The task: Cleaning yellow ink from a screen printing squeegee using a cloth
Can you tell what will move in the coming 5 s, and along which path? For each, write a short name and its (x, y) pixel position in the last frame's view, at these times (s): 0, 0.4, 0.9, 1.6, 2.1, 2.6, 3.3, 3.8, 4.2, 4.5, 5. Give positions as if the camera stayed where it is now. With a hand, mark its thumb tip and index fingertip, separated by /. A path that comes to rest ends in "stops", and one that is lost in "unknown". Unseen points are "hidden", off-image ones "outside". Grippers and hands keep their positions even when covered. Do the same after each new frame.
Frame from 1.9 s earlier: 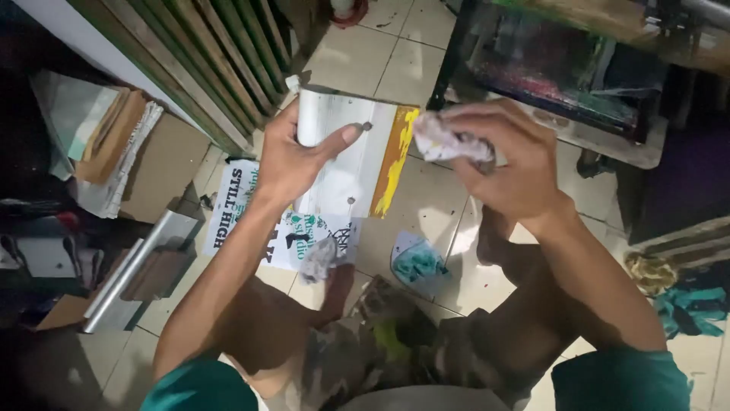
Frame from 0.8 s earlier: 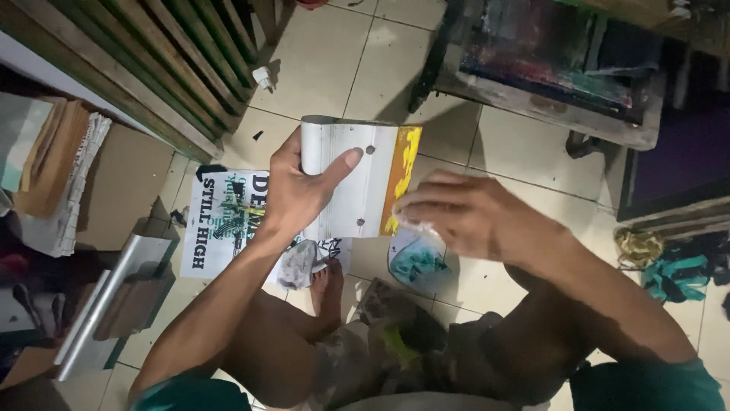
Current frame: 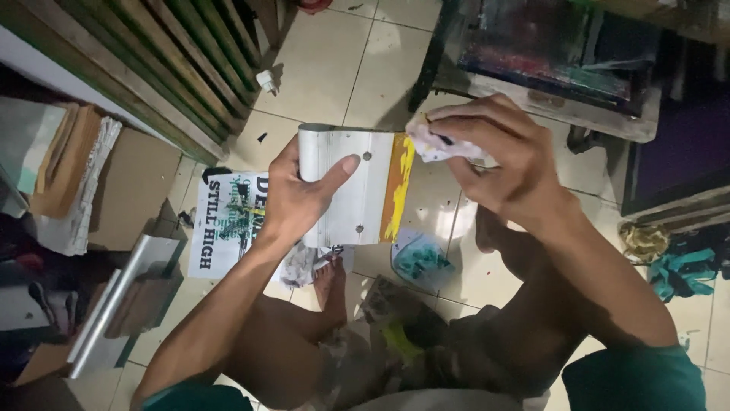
aluminium squeegee with yellow-inked blade: (351, 186) (347, 184) (347, 179) (345, 173) (345, 171) (348, 172) (346, 170) (346, 169) (347, 171) (349, 171) (343, 169)
white ink-stained cloth: (441, 142) (401, 216) (410, 188) (418, 196) (413, 214) (418, 203) (427, 185) (421, 201) (417, 195) (428, 151) (422, 159)
left hand: (354, 161)/(342, 147) (352, 159)/(333, 145) (356, 154)/(339, 144) (351, 151)/(333, 138) (353, 145)/(332, 138) (358, 148)/(338, 137) (354, 143)/(332, 133) (356, 144)/(336, 132) (353, 144)/(333, 134) (355, 143)/(336, 133) (349, 140)/(330, 132)
right hand: (444, 154)/(435, 123) (410, 226)/(395, 228) (420, 196)/(406, 199) (434, 193)/(423, 207) (418, 217)/(396, 218) (423, 209)/(399, 209) (429, 192)/(409, 185) (425, 206)/(404, 199) (417, 202)/(400, 200) (427, 152)/(412, 139) (425, 159)/(405, 150)

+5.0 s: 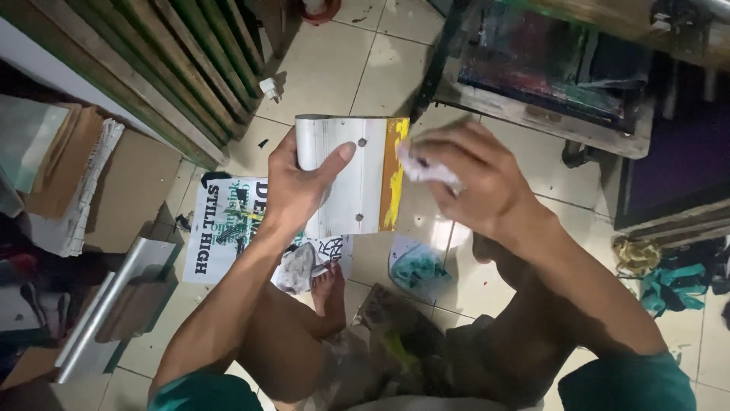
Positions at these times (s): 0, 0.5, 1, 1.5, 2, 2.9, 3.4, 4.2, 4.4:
aluminium squeegee with yellow-inked blade: (349, 175) (349, 173) (340, 170) (337, 168) (336, 169) (341, 170) (337, 168) (325, 169) (323, 167)
white ink-stained cloth: (427, 168) (415, 195) (406, 224) (396, 244) (397, 239) (427, 152) (418, 193) (427, 168) (433, 162)
left hand: (356, 147)/(337, 139) (361, 147)/(340, 139) (348, 142)/(328, 135) (345, 140)/(326, 134) (345, 137)/(324, 135) (349, 140)/(330, 134) (348, 138)/(328, 131) (330, 133)/(315, 127) (331, 130)/(313, 123)
right hand: (429, 167)/(411, 158) (424, 198)/(404, 197) (411, 219)/(404, 230) (405, 248)/(391, 256) (413, 249)/(392, 253) (437, 154)/(413, 137) (416, 201)/(397, 196) (432, 173)/(434, 123) (443, 155)/(452, 142)

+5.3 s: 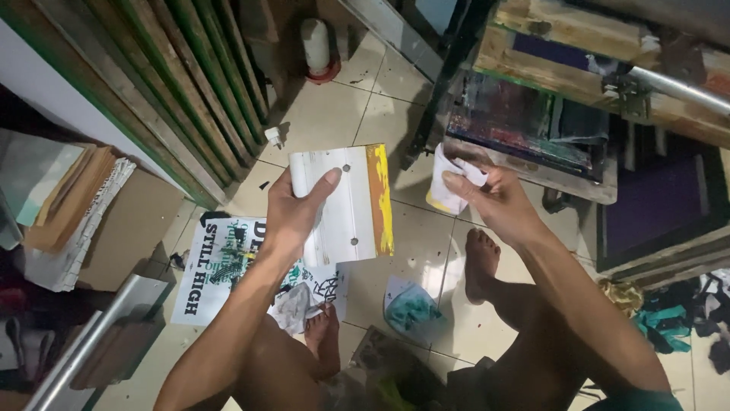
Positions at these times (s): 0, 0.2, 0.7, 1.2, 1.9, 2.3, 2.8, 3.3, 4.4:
aluminium squeegee with yellow-inked blade: (341, 203) (348, 204) (365, 210) (372, 211) (358, 211) (356, 214) (356, 214) (359, 215) (351, 219)
white ink-stained cloth: (453, 182) (457, 179) (444, 175) (431, 177) (421, 191) (399, 235) (405, 219) (408, 203) (397, 217)
left hand: (346, 169)/(329, 168) (353, 171)/(336, 169) (375, 179)/(353, 173) (387, 180)/(364, 174) (367, 178)/(348, 174) (366, 183)/(346, 177) (364, 184)/(347, 179) (369, 184)/(351, 180) (361, 191)/(342, 181)
right hand: (450, 188)/(442, 181) (456, 179)/(445, 173) (444, 183)/(433, 157) (448, 189)/(423, 164) (433, 189)/(408, 170) (421, 218)/(396, 199) (429, 240)/(396, 222) (411, 192)/(402, 197) (422, 239)/(394, 221)

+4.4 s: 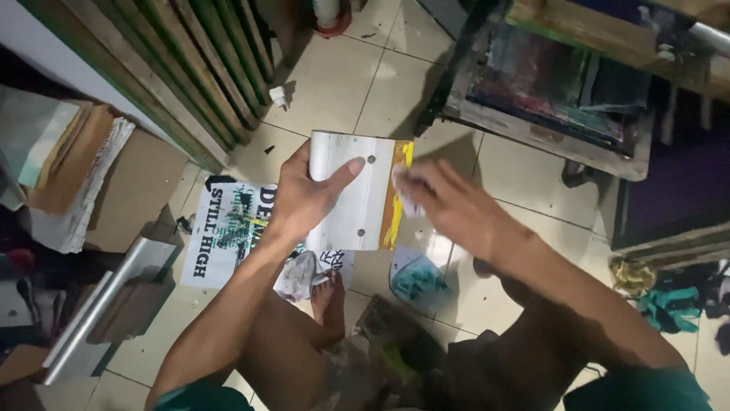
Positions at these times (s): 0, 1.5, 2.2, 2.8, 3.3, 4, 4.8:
white ink-stained cloth: (407, 190) (418, 186) (406, 210) (409, 222) (410, 209) (412, 219) (406, 216)
right hand: (433, 215)/(403, 194) (432, 196)/(410, 177) (428, 220)/(394, 202) (430, 203)/(403, 184) (453, 246)/(398, 199) (431, 228)/(398, 207) (424, 225)/(395, 209)

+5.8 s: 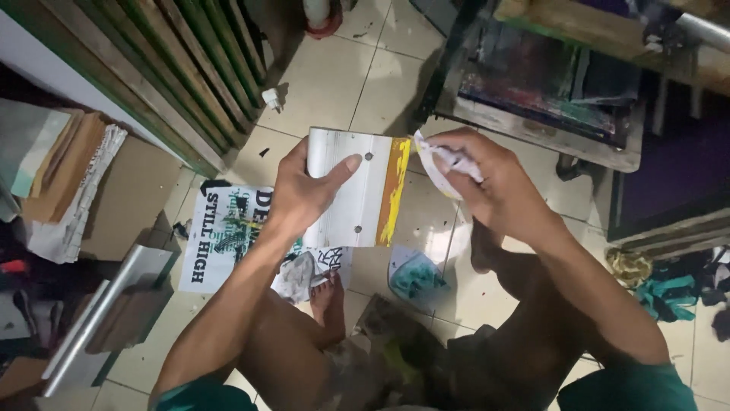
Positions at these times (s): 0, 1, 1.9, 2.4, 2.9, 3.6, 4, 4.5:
aluminium squeegee with yellow-inked blade: (355, 188) (359, 186) (346, 180) (342, 173) (332, 160) (315, 144) (319, 143) (322, 138)
white ink-stained cloth: (446, 164) (412, 169) (392, 184) (388, 188) (394, 229) (424, 214) (438, 211) (435, 225)
left hand: (361, 156)/(342, 145) (370, 154)/(348, 143) (347, 144)/(330, 136) (344, 140)/(328, 133) (331, 125)/(317, 122) (300, 112)/(286, 115) (304, 111)/(291, 110) (310, 107)/(295, 103)
right hand: (444, 170)/(429, 140) (425, 182)/(403, 164) (404, 199)/(385, 183) (399, 207)/(383, 196) (400, 237)/(386, 228) (419, 221)/(403, 203) (435, 200)/(441, 204) (449, 209)/(435, 206)

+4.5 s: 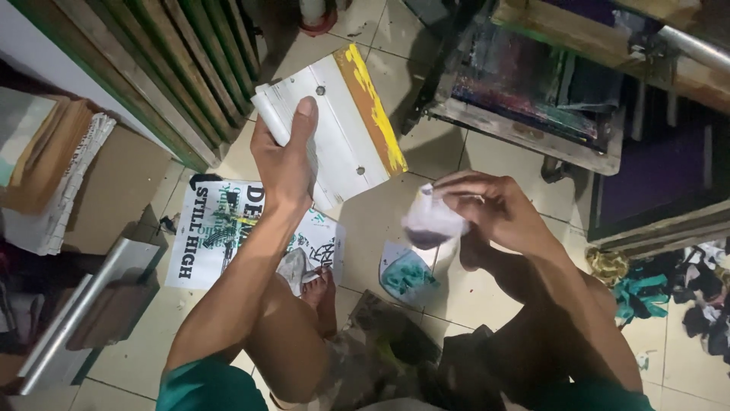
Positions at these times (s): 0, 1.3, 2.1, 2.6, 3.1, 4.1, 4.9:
aluminium squeegee with yellow-inked blade: (328, 128) (384, 112) (352, 102) (337, 98) (364, 104) (351, 96) (353, 100)
white ink-stained cloth: (435, 216) (464, 176) (452, 158) (435, 172) (440, 160) (455, 170) (469, 173)
left hand: (319, 96)/(302, 92) (345, 127)/(356, 109) (313, 116)/(324, 101) (296, 115)/(309, 98) (341, 111)/(340, 96) (327, 124)/(332, 100) (346, 125)/(343, 97)
right hand: (449, 201)/(435, 198) (484, 133)/(499, 142) (489, 140)/(482, 125) (500, 136)/(487, 117) (465, 151)/(464, 129) (503, 131)/(495, 130) (480, 162)/(507, 161)

